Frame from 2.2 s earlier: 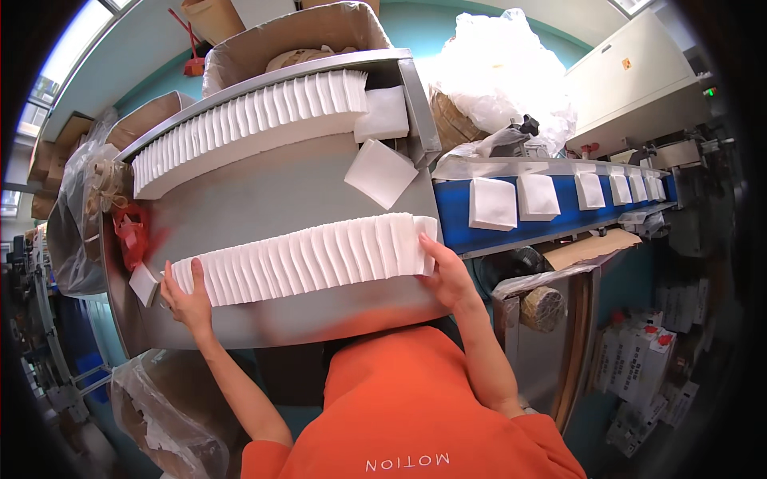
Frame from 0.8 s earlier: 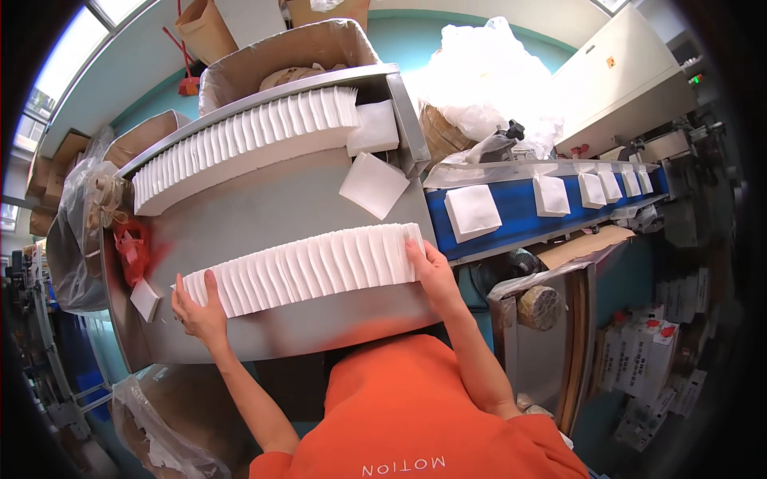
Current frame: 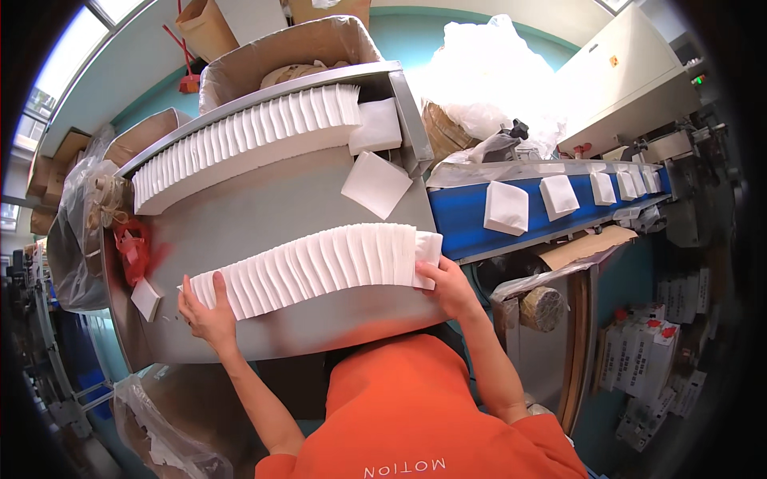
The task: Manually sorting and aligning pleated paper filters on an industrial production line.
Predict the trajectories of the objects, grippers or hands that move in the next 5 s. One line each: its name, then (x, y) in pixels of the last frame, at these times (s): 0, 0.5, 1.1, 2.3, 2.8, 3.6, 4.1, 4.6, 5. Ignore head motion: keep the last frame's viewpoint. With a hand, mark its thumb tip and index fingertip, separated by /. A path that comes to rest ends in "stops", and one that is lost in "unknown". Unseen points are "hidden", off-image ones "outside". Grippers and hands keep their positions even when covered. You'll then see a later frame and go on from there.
long row of folded white paper filters: (306, 267) (310, 268) (313, 272) (322, 271) (334, 267) (335, 269) (334, 268) (326, 270) (335, 266)
small white paper filter stack: (427, 257) (653, 190) (653, 190) (653, 190) (653, 190) (653, 190) hidden hidden hidden
small white paper filter stack: hidden (418, 249) (626, 190) (626, 190) (626, 190) (626, 190) (626, 190) (626, 190) hidden
small white paper filter stack: hidden hidden (417, 262) (622, 202) stops
small white paper filter stack: hidden hidden hidden (420, 251) (436, 260) (524, 203) stops
small white paper filter stack: hidden hidden hidden hidden hidden (418, 246) (440, 217) (566, 190) (566, 190)
small white paper filter stack: hidden hidden hidden hidden hidden hidden hidden (415, 254) (534, 196)
right hand: (423, 255)/(416, 251) (422, 244)/(413, 246) (425, 255)/(416, 253) (418, 241)/(405, 248) (428, 257)/(420, 253) (421, 241)/(419, 240) (445, 240)/(433, 241) (410, 257)/(404, 258) (425, 230)/(414, 235)

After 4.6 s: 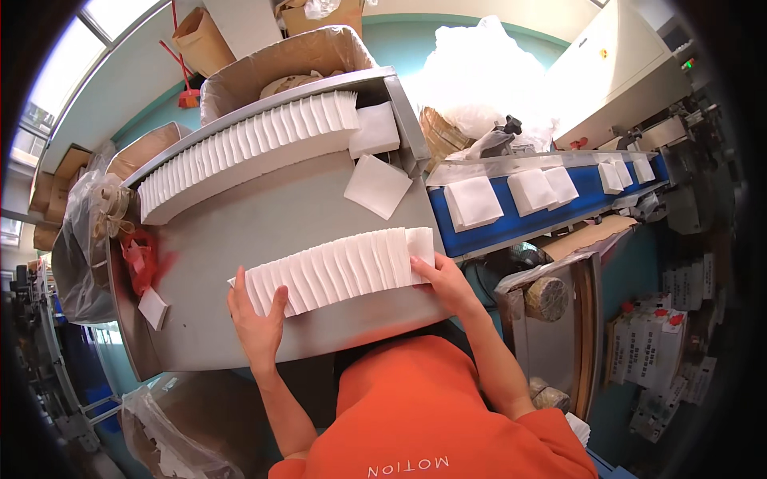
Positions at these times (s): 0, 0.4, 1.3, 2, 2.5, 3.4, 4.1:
long row of folded white paper filters: (332, 271) (341, 267) (338, 267) (355, 260) (350, 256) (338, 259) (362, 260)
small white paper filter stack: (419, 254) (532, 191) stops
small white paper filter stack: hidden (428, 241) (479, 204) stops
small white paper filter stack: hidden hidden (432, 266) (451, 218) (611, 198) stops
small white paper filter stack: hidden hidden hidden hidden (454, 247) (563, 214) (563, 214)
small white paper filter stack: hidden hidden hidden hidden hidden (417, 261) (513, 199)
left hand: (282, 287)/(239, 268) (293, 285)/(249, 262) (286, 282)/(254, 273) (314, 284)/(266, 255) (307, 274)/(264, 257) (311, 267)/(267, 233) (345, 282)/(287, 249)
right hand: (415, 255)/(408, 258) (427, 227)/(417, 234) (422, 260)/(417, 253) (450, 230)/(440, 230) (410, 243)/(401, 246) (397, 263)/(394, 258) (437, 235)/(430, 235)

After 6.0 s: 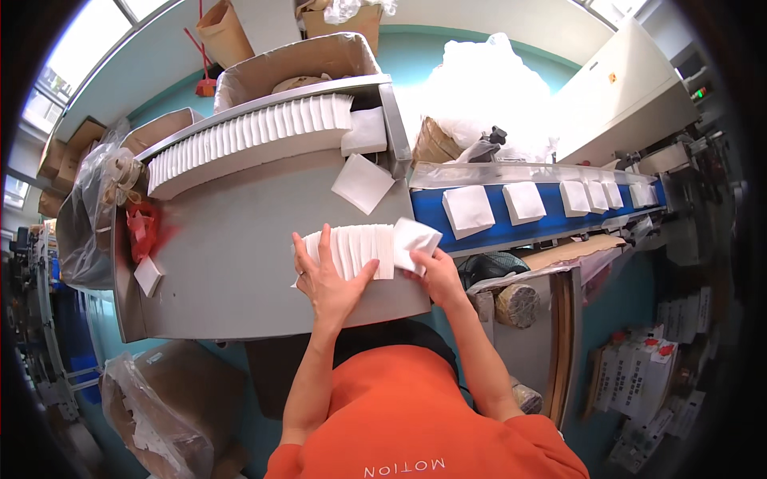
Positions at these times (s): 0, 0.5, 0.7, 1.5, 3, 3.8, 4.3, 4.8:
long row of folded white paper filters: (349, 250) (348, 259) (337, 256) (353, 260) (365, 253) (370, 241) (352, 239) (343, 250)
small white paper filter stack: (415, 245) (484, 205) (484, 205) (484, 205) hidden hidden hidden hidden
small white paper filter stack: hidden (392, 263) (392, 253) (508, 201) hidden hidden hidden hidden
small white paper filter stack: hidden hidden hidden (402, 272) (540, 201) (540, 201) (540, 201) hidden
small white paper filter stack: hidden hidden hidden hidden hidden hidden (476, 205) (528, 197)
left hand: (371, 263)/(325, 228) (378, 272)/(333, 228) (360, 274)/(323, 230) (384, 277)/(339, 237) (378, 268)/(340, 239) (411, 257)/(386, 212) (363, 249)/(327, 206) (355, 256)/(301, 225)
right hand: (418, 242)/(412, 244) (387, 261)/(381, 262) (395, 252)/(391, 247) (396, 268)/(390, 273) (385, 248)/(381, 248) (423, 216)/(404, 225) (466, 201)/(496, 212) (530, 191)/(540, 193)

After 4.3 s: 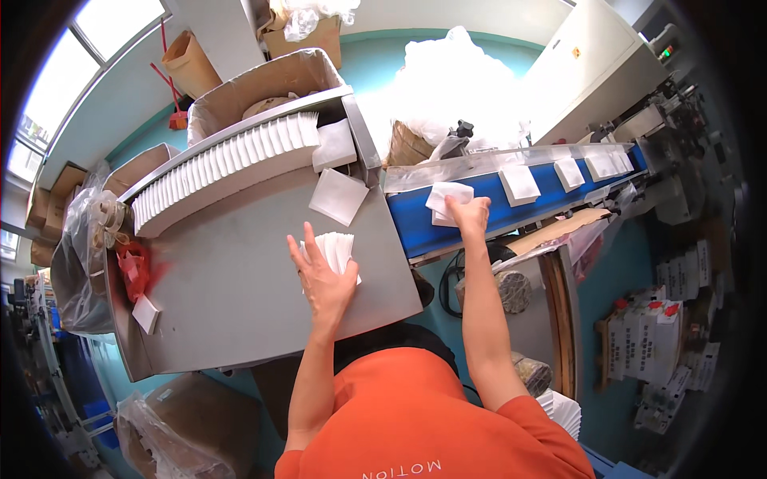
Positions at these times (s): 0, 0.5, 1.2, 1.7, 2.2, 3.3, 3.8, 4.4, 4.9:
long row of folded white paper filters: (334, 253) (328, 264) (355, 254) (357, 255) (367, 245) (382, 249) (366, 247) (406, 222) hidden
small white paper filter stack: (449, 201) (502, 186) (549, 177) (549, 177) (549, 177) hidden hidden hidden hidden
small white paper filter stack: hidden hidden hidden (389, 257) (414, 207) (414, 207) (414, 207) hidden hidden
small white paper filter stack: hidden hidden hidden hidden hidden hidden (390, 254) (473, 205) (473, 205)
left hand: (347, 261)/(305, 224) (340, 268)/(284, 246) (360, 265)/(328, 248) (375, 268)/(332, 243) (366, 238)/(349, 229) (368, 249)/(362, 234) (376, 254)/(351, 235) (395, 250)/(408, 221) (518, 308)/(537, 270)
right hand: (445, 198)/(476, 204) (507, 178)/(517, 179) (367, 248)/(377, 247) (388, 257)/(375, 255) (404, 221)/(388, 235) (397, 234)/(391, 240) (388, 251)/(378, 247) (427, 247)/(451, 242) (533, 417)/(540, 416)

